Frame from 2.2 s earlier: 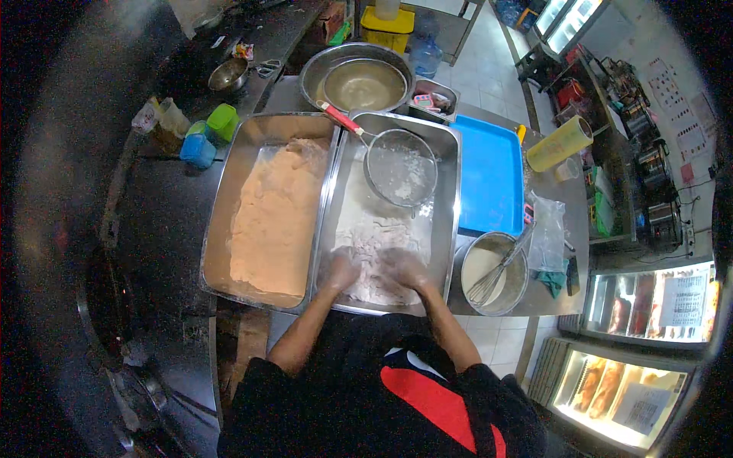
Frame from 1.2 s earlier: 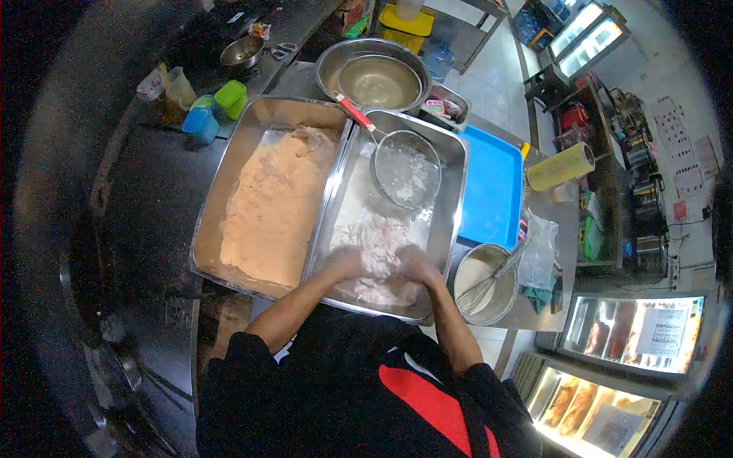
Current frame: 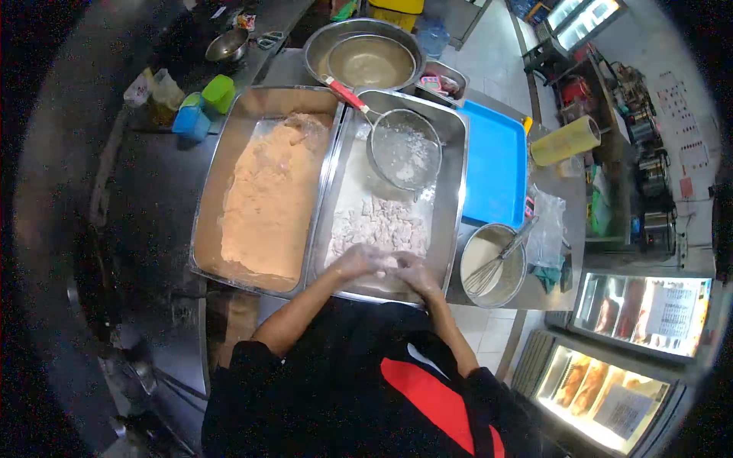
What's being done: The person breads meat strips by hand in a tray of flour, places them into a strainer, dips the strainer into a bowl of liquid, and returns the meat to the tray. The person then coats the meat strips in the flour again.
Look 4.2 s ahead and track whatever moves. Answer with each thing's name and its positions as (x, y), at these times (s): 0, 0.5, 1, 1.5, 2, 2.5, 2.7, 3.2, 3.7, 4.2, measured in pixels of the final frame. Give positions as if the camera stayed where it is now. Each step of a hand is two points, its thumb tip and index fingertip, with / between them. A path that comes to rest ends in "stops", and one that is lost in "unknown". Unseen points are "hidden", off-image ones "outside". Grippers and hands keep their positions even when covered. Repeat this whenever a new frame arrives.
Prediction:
batch of floured meat strips: (381, 235) (382, 231) (384, 233) (381, 230) (382, 234) (382, 234) (384, 233) (379, 238) (379, 250) (403, 201)
left hand: (383, 268)/(381, 266) (379, 254)/(380, 241) (388, 249)/(388, 243) (370, 248)/(369, 245) (381, 254)/(378, 250) (379, 255)/(377, 252) (374, 248)/(376, 247) (360, 245)/(353, 235) (370, 248)/(365, 241) (366, 254)/(353, 243)
right hand: (388, 269)/(390, 259) (396, 254)/(402, 241) (395, 250)/(394, 245) (397, 256)/(397, 256) (391, 254)/(395, 242) (390, 261)/(398, 246) (398, 255)/(400, 247) (394, 243)/(400, 229) (386, 252)/(388, 238) (406, 201)/(419, 184)

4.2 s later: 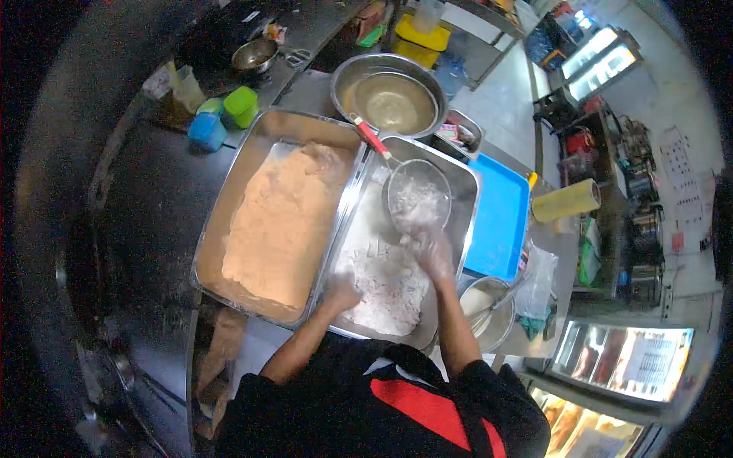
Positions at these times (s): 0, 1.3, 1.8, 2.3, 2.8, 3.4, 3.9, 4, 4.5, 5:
round mesh strainer with red handle: (417, 197) (404, 200) (387, 253) (383, 275) (386, 264) (386, 272) (387, 270) (399, 272) (407, 262) (389, 270)
batch of floured meat strips: (403, 246) (393, 205) (383, 253) (382, 266) (373, 263) (380, 263) (381, 260) (395, 263) stops
left hand: (362, 290)/(349, 278) (349, 182)/(346, 178) (329, 309)/(315, 312) (337, 321)/(326, 333) (342, 315)/(340, 309) (330, 311)/(322, 307) (334, 312)/(323, 308) (336, 307)/(321, 306) (341, 316)/(334, 327) (337, 309)/(327, 328)
right hand: (406, 247)/(420, 231) (421, 190)/(423, 186) (399, 202)/(397, 202) (401, 215)/(401, 211) (415, 226)/(417, 223) (423, 249)/(426, 244) (425, 258)/(428, 251) (427, 255)/(430, 250) (427, 236)/(430, 232) (414, 235)/(419, 232)

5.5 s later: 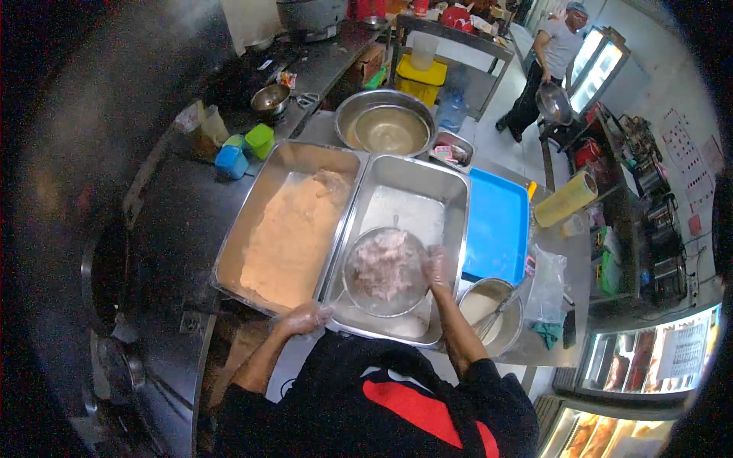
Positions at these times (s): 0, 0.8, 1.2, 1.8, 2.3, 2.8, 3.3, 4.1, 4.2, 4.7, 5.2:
batch of floured meat strips: (384, 266) (386, 271) (394, 278) (398, 272) (399, 270) (380, 269) (372, 269) (378, 265) (376, 277) (371, 275) (382, 271)
left hand: (333, 317)/(322, 323) (326, 314)/(320, 319) (327, 314)/(319, 318) (335, 316)/(323, 322) (337, 312)/(321, 328) (345, 318)/(341, 324) (346, 320)/(339, 324) (342, 312)/(336, 321) (345, 317)/(335, 323) (345, 316)/(342, 324) (350, 316)/(344, 319)
right hand: (424, 254)/(429, 252) (428, 261)/(428, 262) (436, 265)/(437, 263) (436, 260)/(438, 261) (434, 253)/(439, 258) (413, 245)/(420, 237) (390, 281)/(393, 277) (369, 274)/(370, 257) (386, 272)/(391, 270) (393, 263)/(394, 249) (388, 260)/(392, 247)

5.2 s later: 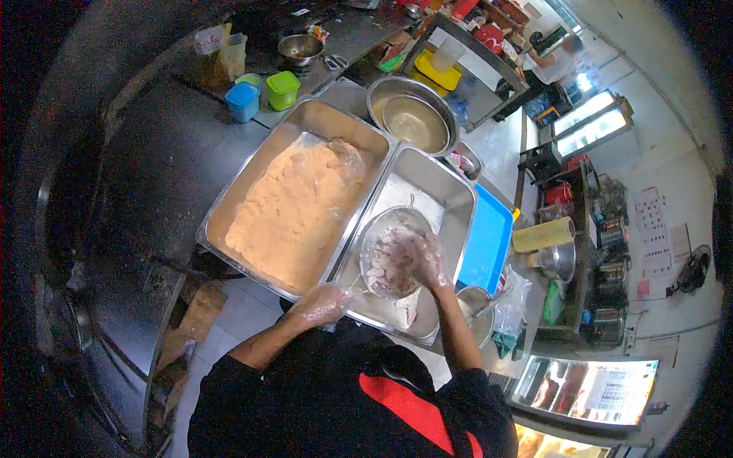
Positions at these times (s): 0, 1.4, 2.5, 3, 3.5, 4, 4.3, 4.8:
round mesh strainer with red handle: (396, 252) (406, 244) (397, 236) (402, 228) (400, 228) (392, 246) (393, 247) (400, 236)
batch of floured meat strips: (392, 261) (413, 248) (430, 130) stops
left hand: (353, 300)/(342, 301) (363, 288)/(350, 294) (363, 291)/(354, 293) (365, 290)/(356, 291) (362, 283)/(353, 286) (354, 302)/(350, 296) (358, 302)/(353, 299) (360, 294)/(358, 292)
right hand: (400, 251)/(403, 239) (436, 221)/(441, 217) (445, 177)/(441, 173) (393, 248)/(403, 221) (415, 233)/(406, 238) (444, 131)/(442, 130) (431, 135)/(435, 130) (395, 264)/(397, 246)

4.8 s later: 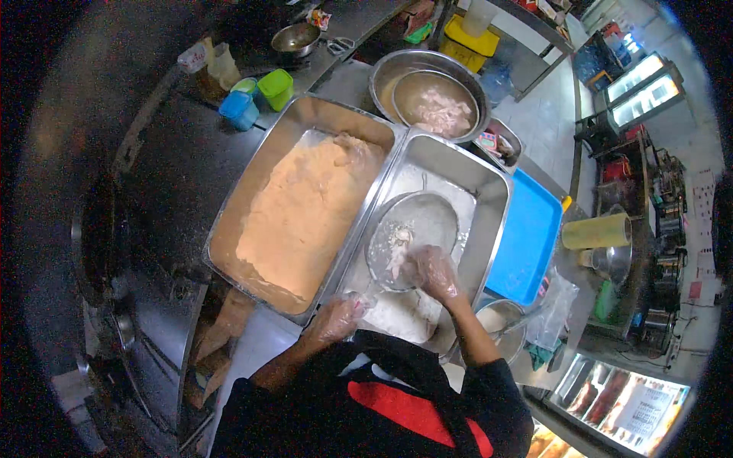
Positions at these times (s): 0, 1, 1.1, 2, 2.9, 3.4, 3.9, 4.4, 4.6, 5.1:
round mesh strainer with red handle: (411, 242) (403, 239) (405, 240) (402, 242) (410, 238) (389, 160) (412, 190) (414, 198) (420, 200) (404, 190)
smaller batch of floured meat strips: hidden hidden hidden hidden hidden (409, 275) (400, 280) (398, 292) (407, 290) (389, 283)
left hand: (363, 310)/(364, 305) (362, 304)/(357, 302) (363, 304)/(358, 302) (362, 308)/(358, 305) (361, 301)/(355, 300) (338, 235)/(344, 233) (367, 257)/(364, 253) (371, 258)/(358, 261) (370, 259)/(356, 261) (353, 250)/(347, 244)
right hand: (410, 271)/(413, 250) (400, 254)/(401, 247) (400, 255)/(400, 249) (429, 231)/(433, 228) (467, 219)/(474, 209) (410, 320)/(423, 319) (414, 277)/(425, 265) (391, 311)/(385, 295) (404, 302)/(410, 291) (364, 302)/(373, 288)

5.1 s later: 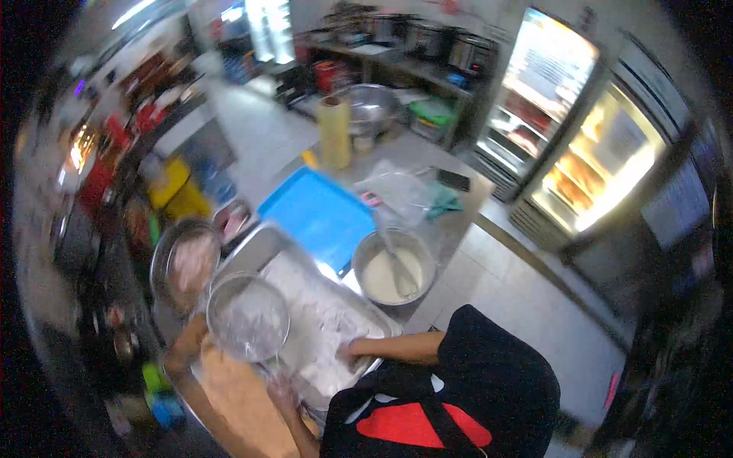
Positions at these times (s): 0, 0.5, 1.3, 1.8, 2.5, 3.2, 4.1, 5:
round mesh strainer with red handle: (249, 318) (246, 312) (271, 311) (272, 307) (280, 306) (278, 309) (278, 315) (302, 330)
smaller batch of floured meat strips: (332, 349) (326, 324) (267, 332) (267, 329) (272, 324) (275, 328) (273, 334) (297, 334)
left hand: (288, 374)/(284, 376) (278, 364)/(278, 368) (297, 362)/(300, 371) (298, 358)/(301, 363) (299, 358)/(303, 368) (300, 359)/(302, 365) (303, 361)/(304, 371) (320, 393)/(330, 399)
right hand: (352, 372)/(342, 361) (337, 358)/(332, 351) (312, 303)/(314, 296) (337, 369)/(330, 363) (298, 312)/(291, 300) (370, 361)/(361, 355) (382, 343)/(377, 337) (288, 282)/(290, 278)

